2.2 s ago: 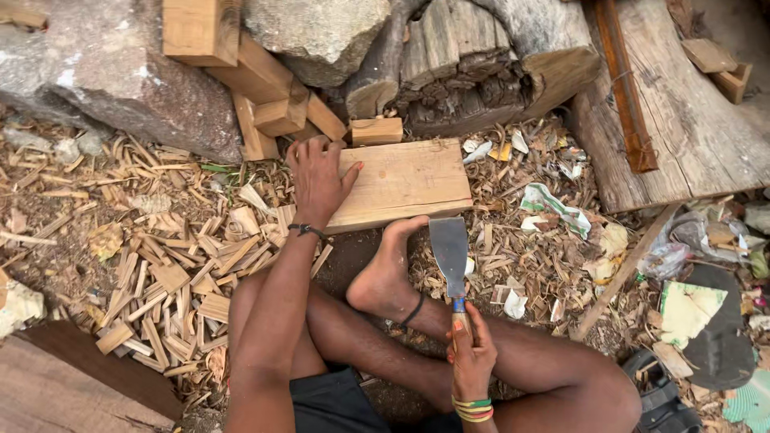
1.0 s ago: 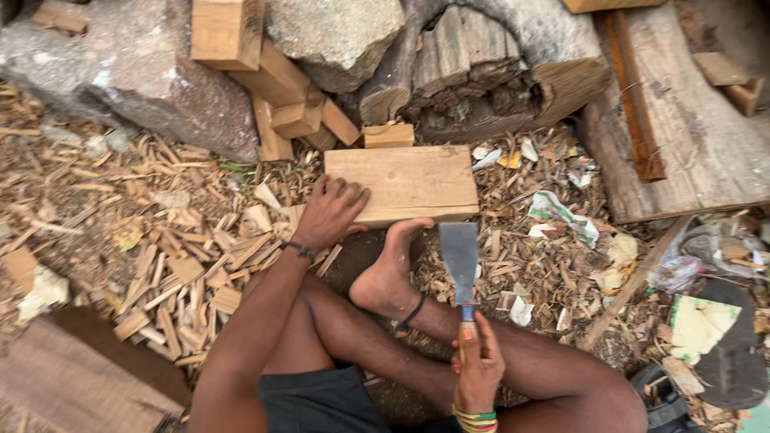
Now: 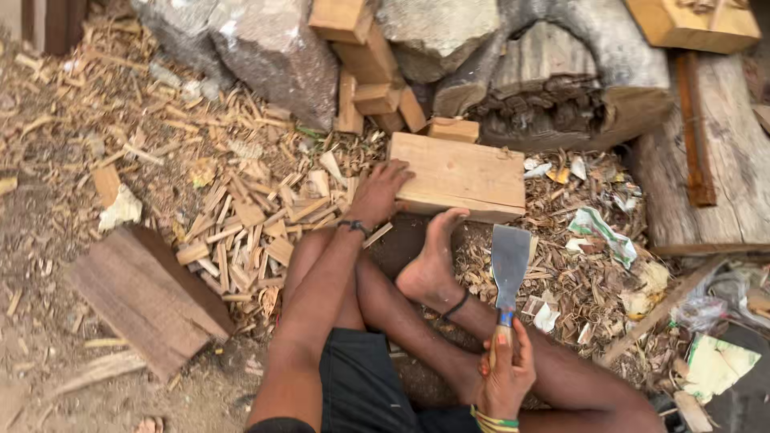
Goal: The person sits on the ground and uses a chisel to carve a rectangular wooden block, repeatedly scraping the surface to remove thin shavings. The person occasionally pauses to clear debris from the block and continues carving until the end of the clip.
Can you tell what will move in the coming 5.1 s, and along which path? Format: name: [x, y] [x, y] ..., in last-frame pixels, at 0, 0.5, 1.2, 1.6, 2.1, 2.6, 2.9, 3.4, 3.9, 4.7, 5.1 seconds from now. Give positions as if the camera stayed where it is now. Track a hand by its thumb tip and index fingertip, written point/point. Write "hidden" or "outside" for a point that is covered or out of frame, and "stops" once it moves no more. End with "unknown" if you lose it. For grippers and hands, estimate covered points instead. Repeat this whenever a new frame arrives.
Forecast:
wide-blade chisel with wooden handle and blue collar: [507, 295] [476, 247] [462, 226] [464, 226] [461, 225] [460, 230] [461, 233] [460, 240] [469, 241] [478, 235] [480, 237]
small thin wooden stick: hidden hidden hidden hidden hidden hidden [187, 225] [234, 230] [417, 180] [447, 165] [446, 168]
left hand: [404, 209]/[411, 174] [278, 211]/[279, 201] [218, 236]/[213, 232] [250, 260]/[243, 242] [230, 259]/[233, 255] [230, 251]/[219, 238] [215, 233]/[214, 219] [241, 232]/[236, 223] [410, 173]/[415, 167] [451, 191]/[443, 150] [444, 180]/[444, 166]
right hand: [501, 335]/[513, 317] [474, 276]/[482, 259] [465, 258]/[472, 240] [467, 255]/[474, 237] [464, 253]/[468, 236] [461, 260]/[469, 241] [464, 265]/[471, 245] [462, 270]/[470, 252] [470, 282]/[482, 264] [475, 270]/[484, 258] [476, 272]/[485, 259]

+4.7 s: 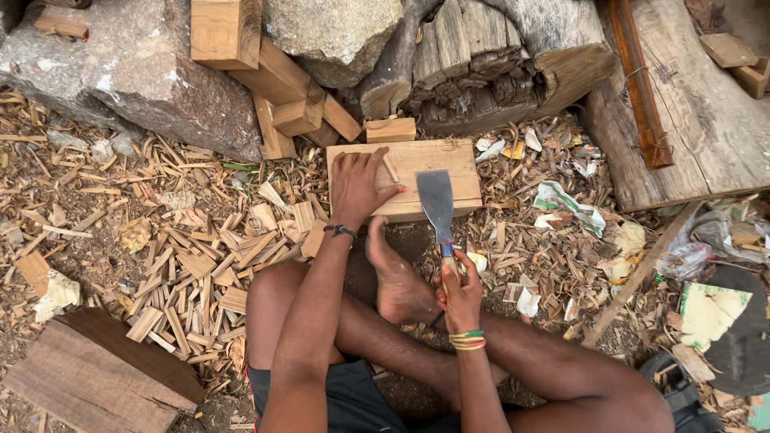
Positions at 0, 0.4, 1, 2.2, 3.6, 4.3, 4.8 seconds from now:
wide-blade chisel with wooden handle and blue collar: [443, 231] [445, 233] [445, 236] [437, 236] [422, 213] [451, 211] [459, 232]
small thin wooden stick: [390, 168] [392, 170] [399, 155] stops
left hand: [403, 192]/[385, 151] [395, 181]/[393, 166] [411, 185]/[394, 133] [470, 234]/[453, 234] [454, 205]/[436, 202] [415, 187]/[406, 165] [406, 188]/[390, 163]
right hand: [445, 269]/[454, 253] [446, 272]/[455, 254] [447, 273]/[459, 254] [455, 268]/[453, 253] [432, 248]/[434, 230] [455, 248]/[461, 233] [465, 269]/[472, 250]

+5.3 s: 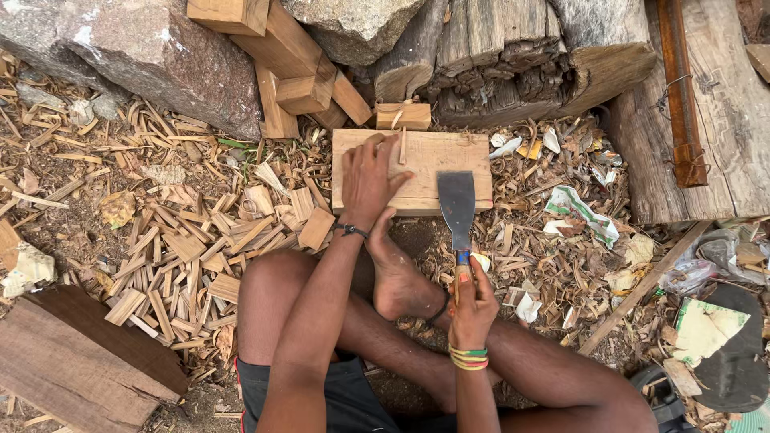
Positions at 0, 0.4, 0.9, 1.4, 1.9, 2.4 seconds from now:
wide-blade chisel with wooden handle and blue collar: [461, 236] [435, 232] [428, 229] [424, 202] [416, 189] [457, 228]
left hand: [410, 177]/[391, 137] [479, 235]/[474, 212] [469, 217]/[443, 216] [470, 193]/[440, 195] [456, 186]/[444, 172] [409, 180]/[396, 145]
right hand: [464, 277]/[472, 257] [442, 275]/[447, 256] [438, 269]/[442, 251] [424, 245]/[433, 226] [429, 221]/[433, 205] [463, 269]/[469, 251]

